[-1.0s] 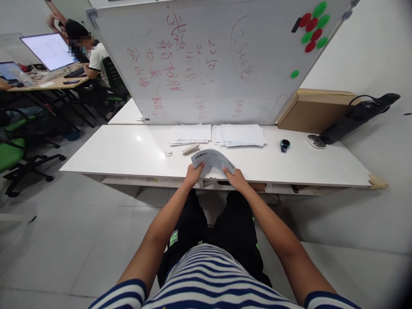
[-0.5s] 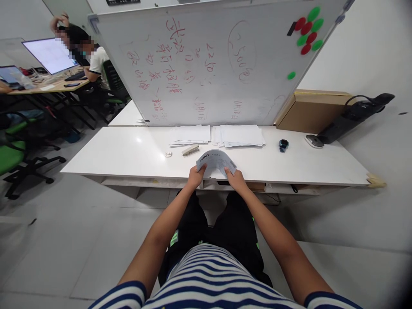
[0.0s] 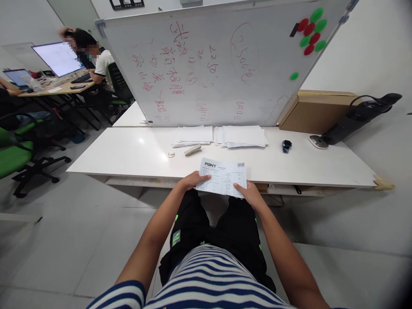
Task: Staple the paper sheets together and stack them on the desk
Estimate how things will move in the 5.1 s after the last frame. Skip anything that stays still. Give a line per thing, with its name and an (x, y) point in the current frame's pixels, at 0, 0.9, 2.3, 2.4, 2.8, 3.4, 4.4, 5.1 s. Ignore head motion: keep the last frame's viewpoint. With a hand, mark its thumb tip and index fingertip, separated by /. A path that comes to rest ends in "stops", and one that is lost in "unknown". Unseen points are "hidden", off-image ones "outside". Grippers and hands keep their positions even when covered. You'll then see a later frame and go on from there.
printed PONY paper sheets: (222, 177) (223, 178) (218, 176) (218, 177) (219, 177) (220, 177) (234, 176) (244, 178)
beige stapler: (192, 150) (196, 159) hidden hidden hidden hidden (195, 156) (195, 156)
left hand: (211, 175)/(212, 176) (198, 155)/(198, 158) (206, 148)/(203, 147) (206, 148)/(203, 147) (206, 148)/(203, 147) (206, 150)/(204, 149) (208, 161)/(214, 160) (215, 170)/(221, 173)
right hand: (235, 183)/(234, 180) (234, 185)/(234, 185) (228, 183)/(228, 182) (228, 183)/(228, 183) (228, 183)/(228, 183) (229, 183)/(229, 184) (247, 186)/(245, 182) (259, 190)/(258, 183)

